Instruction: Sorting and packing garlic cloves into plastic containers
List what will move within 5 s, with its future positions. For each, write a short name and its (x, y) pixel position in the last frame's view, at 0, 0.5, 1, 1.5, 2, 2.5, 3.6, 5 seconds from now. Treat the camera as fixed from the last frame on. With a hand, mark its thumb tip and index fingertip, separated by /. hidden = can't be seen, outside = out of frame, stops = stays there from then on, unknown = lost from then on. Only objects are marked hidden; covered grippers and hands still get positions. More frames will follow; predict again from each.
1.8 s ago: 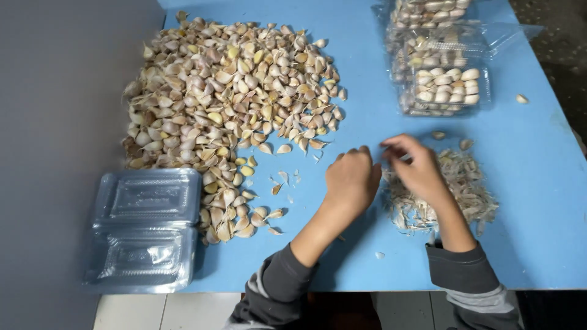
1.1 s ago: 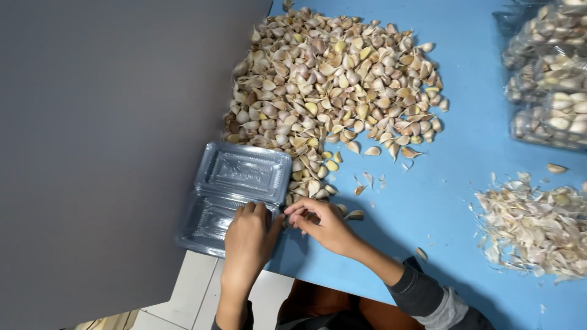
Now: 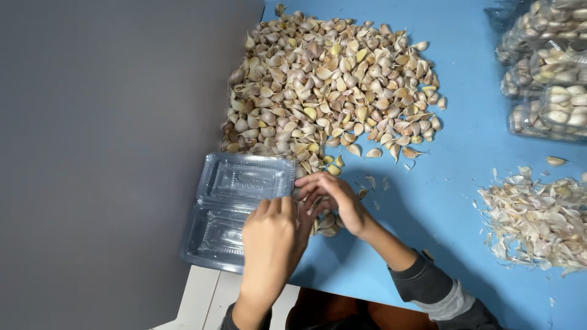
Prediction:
clear plastic clamshell container: (242, 207) (401, 167) (419, 182) (413, 176) (409, 180) (401, 169) (401, 169) (407, 177)
garlic clove: hidden hidden hidden hidden hidden hidden (336, 76) (426, 188)
left hand: (313, 210)/(291, 216) (425, 178)/(412, 168) (382, 166)/(372, 148) (372, 159)/(367, 142) (371, 159)/(362, 141) (362, 154)/(354, 143) (351, 133)/(346, 137) (375, 159)/(360, 141)
right hand: (321, 179)/(298, 185) (444, 147)/(440, 146) (450, 176)/(454, 172) (451, 153)/(455, 153) (392, 155)/(391, 154) (315, 118)/(317, 116) (335, 86)/(339, 69) (435, 194)/(435, 186)

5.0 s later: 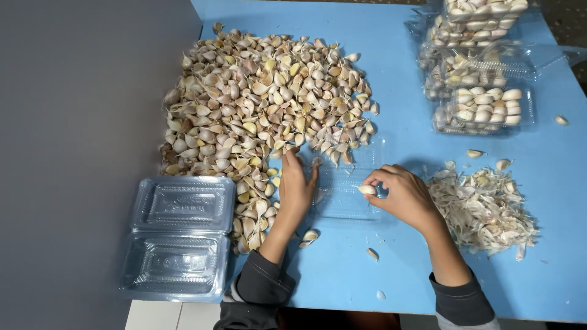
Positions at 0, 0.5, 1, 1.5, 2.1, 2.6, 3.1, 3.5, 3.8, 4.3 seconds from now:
garlic clove: hidden hidden hidden hidden hidden hidden (306, 71) (313, 62) (330, 83) (375, 169)
left hand: (315, 167)/(299, 151) (306, 167)/(299, 149) (304, 165)/(298, 148) (301, 162)/(296, 146) (300, 163)/(295, 146) (298, 160)/(295, 146) (298, 160)/(296, 147) (301, 161)/(298, 145) (302, 164)/(299, 147) (310, 170)/(304, 150)
right hand: (369, 195)/(369, 187) (367, 195)/(368, 183) (365, 191)/(371, 188) (360, 180)/(363, 181) (332, 92)/(329, 94) (308, 68)/(305, 56) (303, 79)/(306, 70) (309, 68)/(311, 61) (325, 86)/(326, 80) (376, 171)/(369, 162)

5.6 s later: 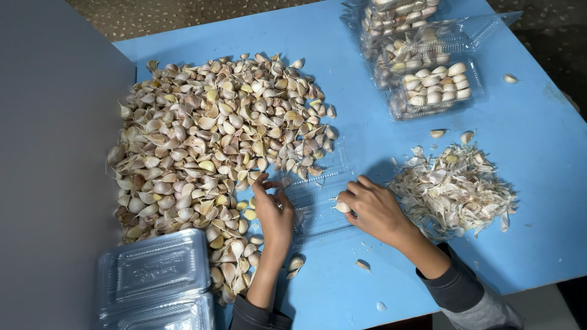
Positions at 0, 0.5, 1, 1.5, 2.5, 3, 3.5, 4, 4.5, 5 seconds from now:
garlic clove: hidden hidden hidden hidden hidden (335, 142) (362, 114) (336, 214) (344, 220) (342, 221)
left hand: (279, 194)/(267, 176) (278, 194)/(268, 176) (278, 194)/(268, 176) (279, 194)/(268, 176) (264, 198)/(255, 176) stops
right hand: (349, 210)/(343, 204) (341, 214)/(341, 208) (348, 213)/(349, 210) (349, 211)/(353, 206) (352, 153)/(346, 150) (338, 147)/(328, 135) (363, 121)/(363, 105) (342, 219)/(337, 215) (350, 223)/(346, 218) (348, 223)/(346, 222)

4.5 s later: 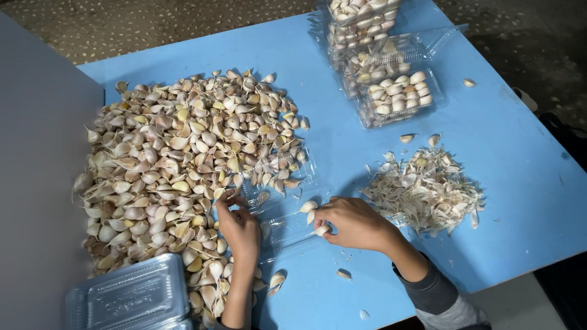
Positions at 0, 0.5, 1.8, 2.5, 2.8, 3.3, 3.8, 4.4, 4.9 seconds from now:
garlic clove: hidden hidden hidden hidden hidden (301, 156) (322, 141) (348, 158) (306, 221)
left hand: (239, 210)/(232, 194) (238, 210)/(233, 193) (237, 213)/(233, 194) (237, 212)/(234, 202) stops
right hand: (326, 234)/(322, 229) (324, 234)/(323, 233) (324, 184)/(320, 182) (319, 153)/(309, 144) (302, 163)/(286, 151) (301, 165)/(298, 153) (321, 147)/(322, 137) (346, 163)/(342, 154) (303, 227)/(296, 224)

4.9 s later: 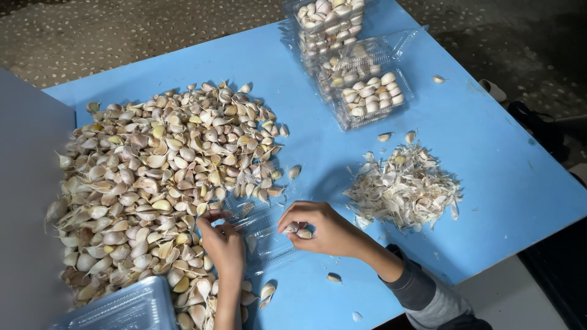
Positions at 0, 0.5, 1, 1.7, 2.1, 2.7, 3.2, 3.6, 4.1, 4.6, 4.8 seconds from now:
clear plastic clamshell container: (271, 226) (272, 226) (271, 226) (272, 224) (271, 224) (268, 226) (269, 222) (271, 220) (264, 220) (257, 216) (258, 216)
garlic clove: (291, 228) (290, 236) (294, 230) (300, 243) (299, 245) (292, 239) stops
garlic clove: hidden hidden hidden hidden hidden hidden hidden (266, 142) (265, 141) (295, 147) (278, 206)
left hand: (223, 228)/(220, 216) (222, 226)/(220, 215) (220, 225)/(215, 213) (221, 225)/(216, 212) (221, 225)/(216, 213) (221, 225)/(218, 215) (222, 228)/(223, 221) (225, 229)/(224, 225) (219, 229)/(219, 223) (213, 226)/(208, 219) (212, 226)/(209, 218)
right hand: (287, 235)/(279, 233) (292, 240)/(283, 241) (300, 237)/(290, 234) (304, 243)/(301, 247) (300, 246)/(304, 247) (299, 200)/(293, 198) (275, 140)/(265, 137) (265, 146)/(262, 140) (267, 150)/(262, 142) (292, 158)/(293, 140) (280, 211)/(270, 205)

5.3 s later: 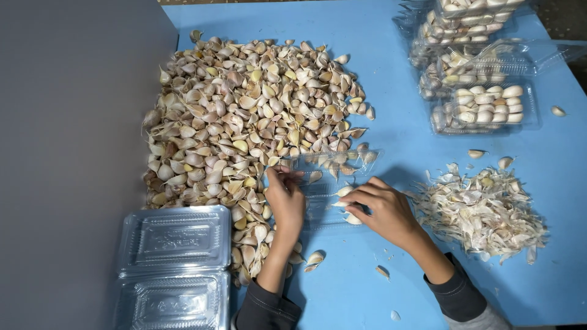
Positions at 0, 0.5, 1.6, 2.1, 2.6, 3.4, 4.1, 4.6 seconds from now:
garlic clove: (342, 204) (338, 222) stops
garlic clove: hidden hidden hidden (341, 117) (388, 126) (334, 210) (336, 215) (336, 216)
right hand: (346, 207)/(344, 204) (343, 222)/(347, 225) (363, 121)/(350, 115) (344, 125)/(340, 115) (382, 135)/(379, 120) (338, 212)/(337, 209) (336, 212)/(339, 211) (340, 216)/(343, 215)

